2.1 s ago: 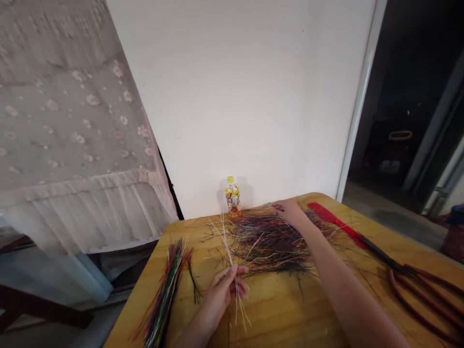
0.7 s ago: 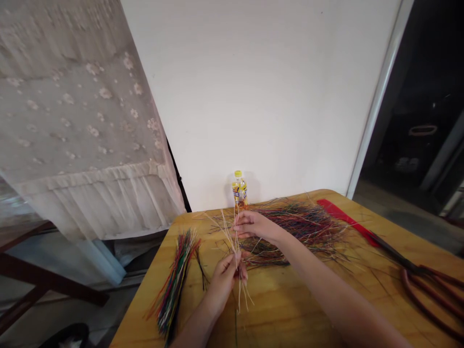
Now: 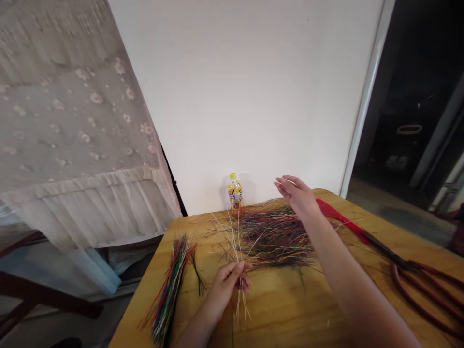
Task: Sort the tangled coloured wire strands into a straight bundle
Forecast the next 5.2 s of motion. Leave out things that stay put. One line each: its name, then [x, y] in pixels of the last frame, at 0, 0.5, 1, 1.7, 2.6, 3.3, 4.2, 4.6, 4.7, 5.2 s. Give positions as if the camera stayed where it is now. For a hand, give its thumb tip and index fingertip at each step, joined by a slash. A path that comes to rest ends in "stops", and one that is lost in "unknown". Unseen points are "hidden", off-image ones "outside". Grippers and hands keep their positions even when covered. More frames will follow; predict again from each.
single white wire strand: [291, 183] [262, 240] [273, 288] stops
single white wire strand: hidden hidden hidden hidden hidden [303, 187] [268, 242] stops
right hand: [280, 180]/[282, 180] [259, 209]/[259, 208] [289, 212]/[287, 213] [283, 216]/[283, 217] [289, 212]/[285, 214] [300, 178]/[302, 179] [280, 213]/[279, 214] [277, 216]/[277, 218] [277, 217]/[277, 217] [274, 210]/[272, 211]

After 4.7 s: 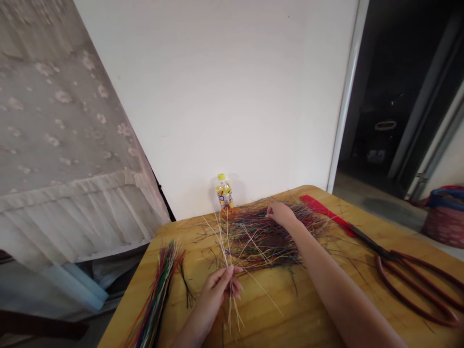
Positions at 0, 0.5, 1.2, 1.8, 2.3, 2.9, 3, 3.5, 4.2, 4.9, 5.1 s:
left hand: [232, 266]/[242, 272] [232, 266]/[243, 272] [233, 266]/[243, 273] [233, 267]/[244, 273] [233, 266]/[243, 272] [224, 260]/[230, 262] [224, 259]/[226, 262] [230, 267]/[231, 271] [235, 273]/[238, 274] [235, 269]/[239, 270] [236, 269]/[241, 270]
right hand: [268, 216]/[268, 217] [264, 210]/[263, 211] [260, 216]/[260, 216] [265, 209]/[258, 208] [275, 184]/[273, 182] [225, 262]/[225, 260] [224, 262]/[225, 259] [221, 263]/[220, 261] [215, 244]/[223, 248] [246, 220]/[240, 220] [246, 217]/[243, 217]

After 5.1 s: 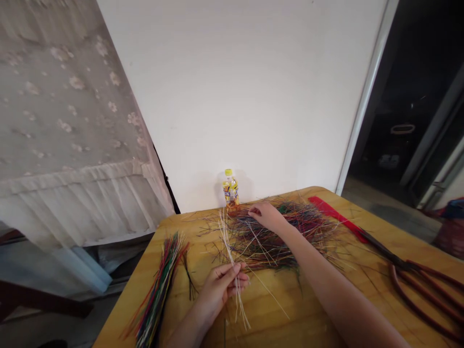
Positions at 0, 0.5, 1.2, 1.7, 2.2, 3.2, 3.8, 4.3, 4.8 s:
right hand: [251, 214]/[248, 214] [254, 215]/[249, 215] [242, 211]/[239, 212] [239, 214]/[236, 214] [243, 214]/[240, 214] [239, 213]/[238, 213] [239, 210]/[236, 208] [244, 173]/[255, 170] [254, 207]/[264, 205]

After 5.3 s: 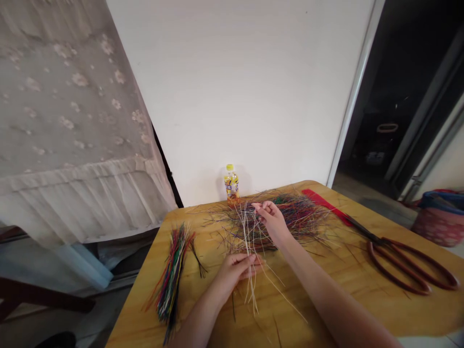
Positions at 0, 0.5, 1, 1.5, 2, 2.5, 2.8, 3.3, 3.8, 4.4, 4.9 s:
bunch of white wire strands: [249, 256] [247, 251] [248, 254] [247, 252] [248, 252] [263, 226] [267, 212] [258, 217] [236, 239] [252, 225] [250, 229]
left hand: [256, 255]/[260, 258] [255, 252]/[257, 256] [257, 255]/[256, 257] [256, 254]/[255, 256] [256, 255]/[260, 258] [225, 230]/[223, 223] [228, 234]/[230, 230] [240, 245]/[228, 227] [222, 233]/[225, 252] [194, 228]/[197, 247] [180, 227]/[193, 222]
right hand: [258, 207]/[266, 210] [259, 204]/[252, 205] [241, 226]/[237, 226] [246, 219]/[239, 226] [242, 230]/[239, 246] [267, 203]/[268, 222] [271, 201]/[268, 208] [263, 205]/[258, 217] [244, 223]/[244, 246] [258, 212]/[259, 227] [251, 216]/[254, 236]

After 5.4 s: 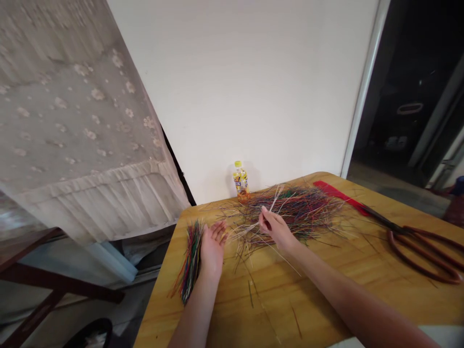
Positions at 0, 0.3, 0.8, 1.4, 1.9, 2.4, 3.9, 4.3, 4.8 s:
bunch of white wire strands: [261, 220] [261, 222] [260, 224] [257, 224] [256, 231] [263, 220] [239, 229] [251, 239] [287, 213]
left hand: [207, 225]/[219, 223] [204, 225]/[216, 223] [217, 225]/[224, 224] [222, 228]/[228, 225] [220, 230]/[221, 239] [241, 230]/[245, 228] [241, 232]/[247, 248] [256, 240]/[265, 256] [258, 242]/[259, 259]
right hand: [262, 208]/[263, 227] [263, 207]/[264, 227] [262, 209]/[263, 229] [257, 213]/[254, 231] [251, 219]/[250, 236] [257, 213]/[261, 235] [273, 195]/[261, 212] [247, 223]/[251, 238] [284, 205]/[285, 219]

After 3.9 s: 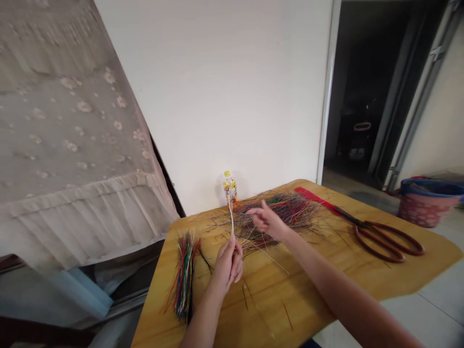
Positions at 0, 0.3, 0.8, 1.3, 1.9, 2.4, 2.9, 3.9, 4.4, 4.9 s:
bunch of white wire strands: [233, 235] [245, 243] [275, 216] [266, 227] [256, 239] [251, 248] [253, 247] [281, 233] [273, 231] [249, 256]
left hand: [235, 237]/[241, 252] [250, 243]/[257, 259] [251, 246]/[253, 263] [235, 238]/[239, 253] [261, 263]/[263, 272] [273, 279]/[272, 279] [266, 277]/[266, 280] [262, 264]/[259, 271] [249, 243]/[253, 255] [247, 245]/[253, 274]
right hand: [261, 201]/[252, 217] [241, 227]/[245, 242] [271, 209]/[273, 222] unknown

